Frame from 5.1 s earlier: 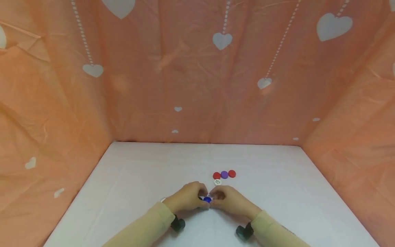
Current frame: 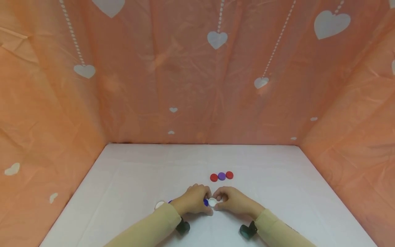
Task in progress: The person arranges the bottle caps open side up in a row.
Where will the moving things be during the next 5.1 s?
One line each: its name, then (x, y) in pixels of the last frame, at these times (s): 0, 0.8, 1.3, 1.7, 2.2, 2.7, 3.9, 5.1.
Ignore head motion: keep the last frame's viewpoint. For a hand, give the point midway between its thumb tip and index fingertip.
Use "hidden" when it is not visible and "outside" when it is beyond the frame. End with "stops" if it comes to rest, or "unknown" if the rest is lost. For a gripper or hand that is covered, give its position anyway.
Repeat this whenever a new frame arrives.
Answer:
red bottle cap: (214, 178) (214, 178) (214, 176) (211, 175) (210, 174) (207, 182) (207, 184) (222, 197)
left hand: (209, 207) (208, 181) (209, 179) (208, 179) (207, 178) (204, 185) (203, 184) (218, 201)
right hand: (211, 203) (212, 176) (212, 178) (210, 178) (209, 175) (206, 183) (207, 182) (221, 199)

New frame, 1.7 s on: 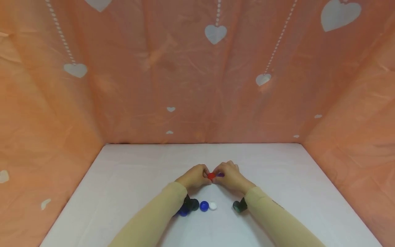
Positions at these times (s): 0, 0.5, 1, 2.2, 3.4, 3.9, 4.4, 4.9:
red bottle cap: (211, 176) (210, 176) (207, 184) (207, 186) (222, 199) (222, 203) stops
left hand: (207, 181) (207, 180) (204, 188) (202, 187) (218, 204) (217, 208) (216, 203) (217, 180)
right hand: (210, 179) (209, 177) (206, 185) (207, 185) (221, 202) (220, 205) (221, 204) (223, 174)

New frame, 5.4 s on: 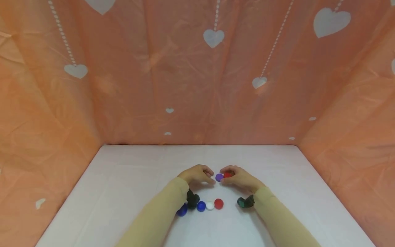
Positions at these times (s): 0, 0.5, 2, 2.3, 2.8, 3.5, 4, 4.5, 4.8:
purple bottle cap: (219, 178) (219, 178) (219, 175) (219, 170) (219, 179) (217, 184) (219, 187) (220, 191) (225, 195)
left hand: (212, 180) (212, 180) (216, 174) (216, 171) (214, 179) (213, 182) (215, 190) (217, 194) (221, 198)
right hand: (219, 177) (217, 179) (218, 176) (219, 171) (219, 178) (218, 183) (219, 188) (220, 193) (223, 197)

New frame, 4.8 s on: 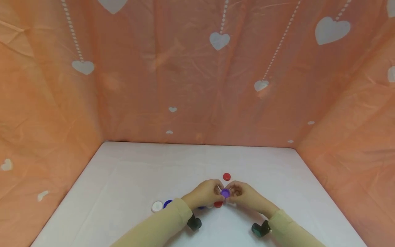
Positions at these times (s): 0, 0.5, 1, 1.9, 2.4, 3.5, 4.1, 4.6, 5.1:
left hand: (222, 197) (221, 204) (221, 205) (220, 178) (220, 180) (220, 181) (222, 180) (221, 177) (219, 181)
right hand: (223, 196) (225, 201) (225, 203) (227, 176) (224, 180) stops

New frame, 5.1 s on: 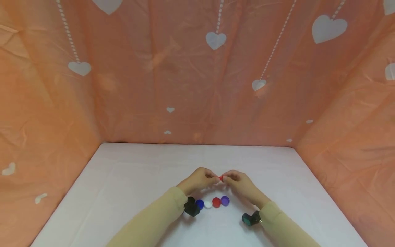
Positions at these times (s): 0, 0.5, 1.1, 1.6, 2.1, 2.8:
red bottle cap: (221, 178) (219, 180) (218, 179) (220, 183) (230, 191) (232, 198)
left hand: (217, 181) (215, 180) (213, 178) (216, 184) (226, 195) (227, 203)
right hand: (220, 179) (220, 179) (218, 181) (220, 183) (228, 194) (229, 201)

